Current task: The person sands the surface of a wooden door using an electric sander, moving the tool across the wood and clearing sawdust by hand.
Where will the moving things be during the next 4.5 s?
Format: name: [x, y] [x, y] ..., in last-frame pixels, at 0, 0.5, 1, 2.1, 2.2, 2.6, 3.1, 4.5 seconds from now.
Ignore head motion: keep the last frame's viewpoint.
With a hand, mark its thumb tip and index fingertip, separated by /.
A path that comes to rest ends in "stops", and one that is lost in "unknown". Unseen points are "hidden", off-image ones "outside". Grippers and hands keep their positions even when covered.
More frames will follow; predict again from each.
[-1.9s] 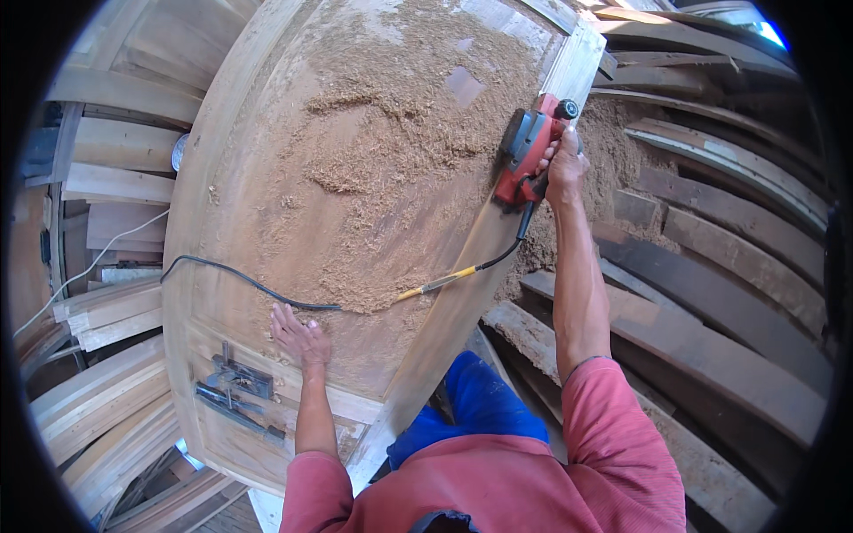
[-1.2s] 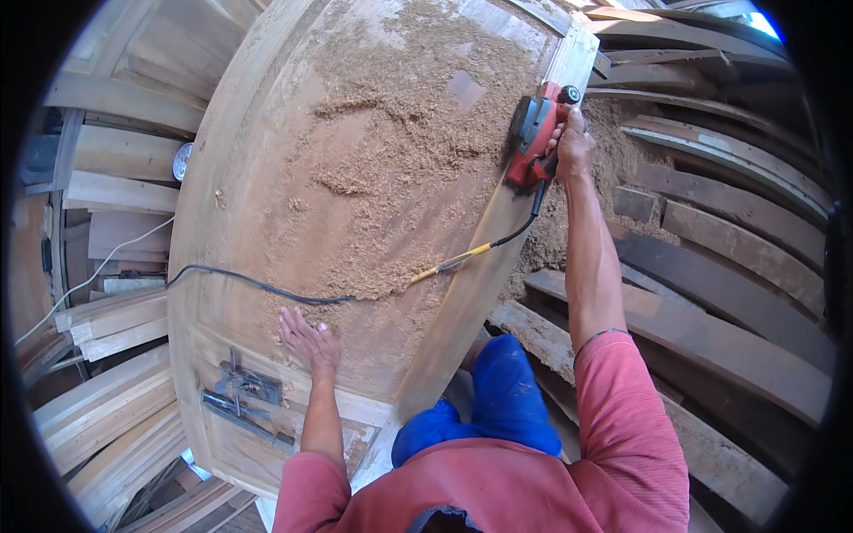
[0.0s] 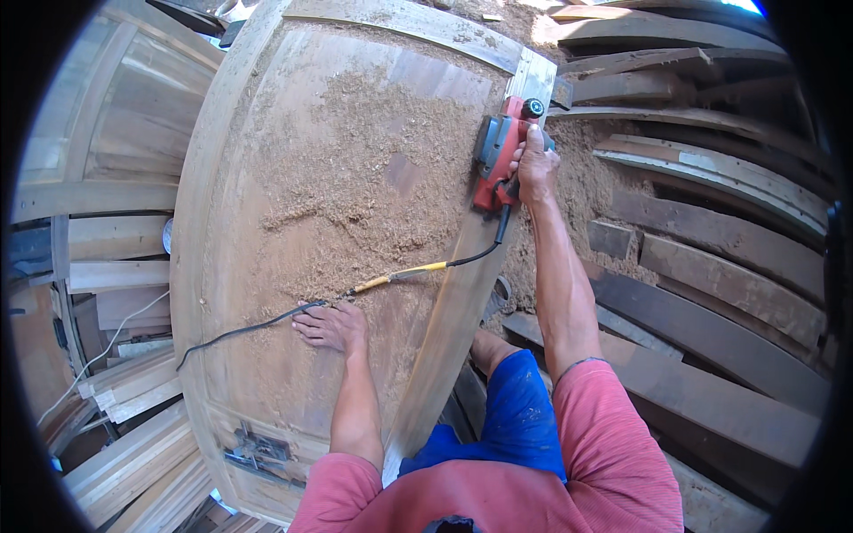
red electric planer (sander): [505, 155] [509, 133] [516, 114] [526, 75] [529, 70] [552, 97] [551, 217] [511, 300]
left hand: [336, 304]/[297, 306] [335, 307]/[298, 311] [334, 307]/[297, 311] [331, 315]/[294, 318] [330, 315]/[293, 317] [329, 315]/[292, 317] [322, 309]/[287, 312] [328, 229]/[303, 201]
right hand: [532, 125]/[520, 142] [539, 104]/[527, 123] [543, 84]/[530, 99] [555, 42]/[540, 52] [557, 35]/[543, 45] [587, 71]/[567, 78] [575, 221]/[553, 226] [520, 328]/[505, 331]

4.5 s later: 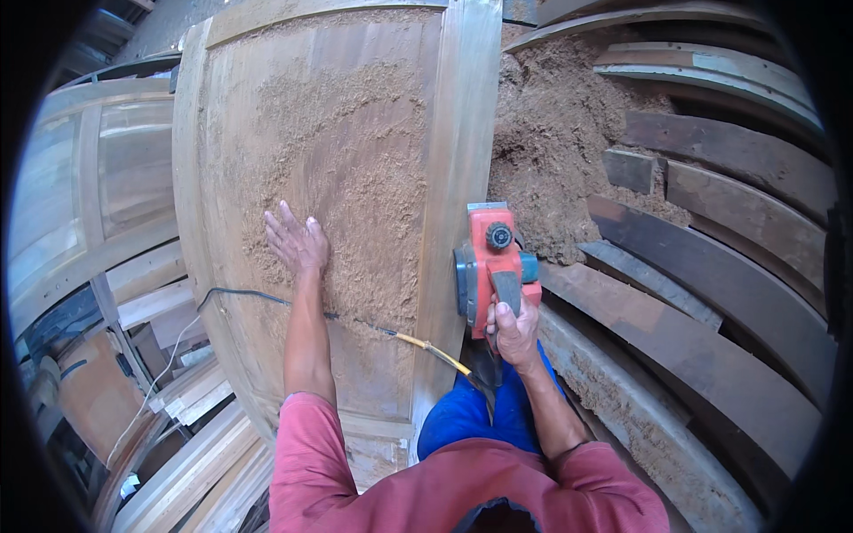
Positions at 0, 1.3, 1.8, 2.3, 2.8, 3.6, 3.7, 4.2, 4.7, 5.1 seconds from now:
red electric planer (sander): [493, 266] [477, 200] [473, 161] [472, 124] [477, 80] [492, 36] [497, 48] [530, 263] [524, 318] [494, 334]
left hand: [311, 220]/[280, 202] [345, 190]/[304, 183] unknown
right hand: [501, 300]/[494, 301] [481, 218]/[477, 232] [483, 165]/[477, 183] [487, 111]/[479, 133] [490, 54]/[485, 77] outside outside/[515, 10] [565, 264]/[545, 264] [541, 333]/[525, 324] [501, 351]/[492, 345]

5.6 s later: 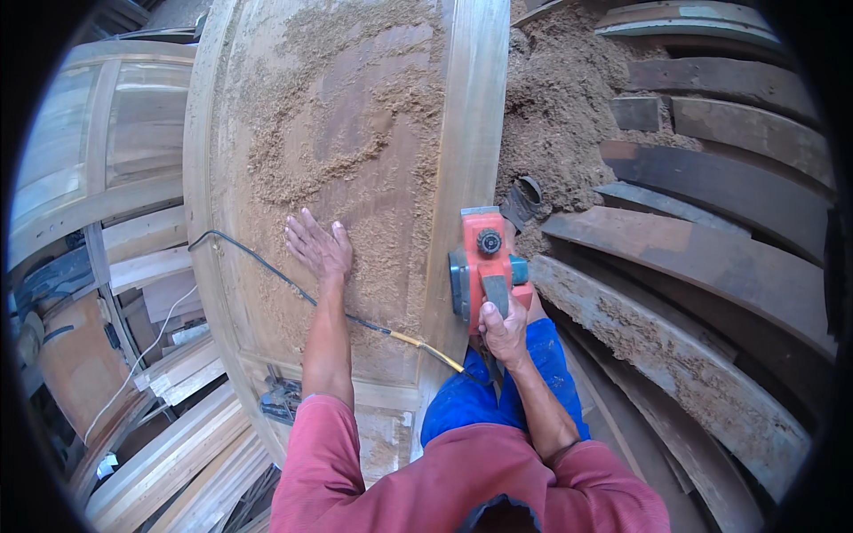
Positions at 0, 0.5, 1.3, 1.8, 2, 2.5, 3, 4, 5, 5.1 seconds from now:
red electric planer (sander): [488, 269] [487, 210] [475, 128] [473, 69] [470, 51] [475, 6] outside [481, 309] [490, 301] [490, 303]
left hand: [336, 225]/[301, 210] [336, 229]/[302, 211] [338, 230]/[304, 213] [339, 170]/[300, 173] [337, 174]/[299, 176] [339, 183]/[299, 185] [337, 189]/[298, 190] [441, 405]/[417, 388] [444, 402]/[426, 385] [444, 403]/[427, 386]
right hand: [485, 301]/[482, 302] [492, 225]/[486, 241] [482, 114]/[477, 140] [480, 46]/[476, 77] [481, 26]/[478, 48] outside outside [492, 272]/[489, 285] [477, 257]/[474, 270] [475, 260]/[473, 272]

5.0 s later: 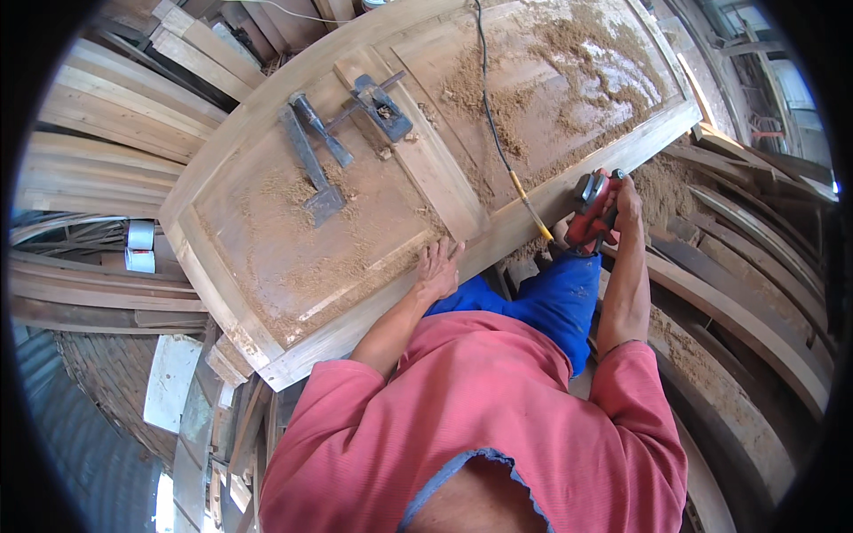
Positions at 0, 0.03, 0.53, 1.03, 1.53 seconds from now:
red electric planer (sander): [594, 211] [594, 211] [590, 215] [567, 222] [586, 190]
left hand: [454, 274]/[460, 243] [453, 275]/[459, 244] [453, 264]/[456, 233] [445, 184]/[429, 151] [441, 190]/[426, 157]
right hand: [626, 175]/[611, 182] [624, 175]/[610, 183] [622, 193]/[607, 202] [586, 221]/[571, 226] [606, 195]/[584, 199]

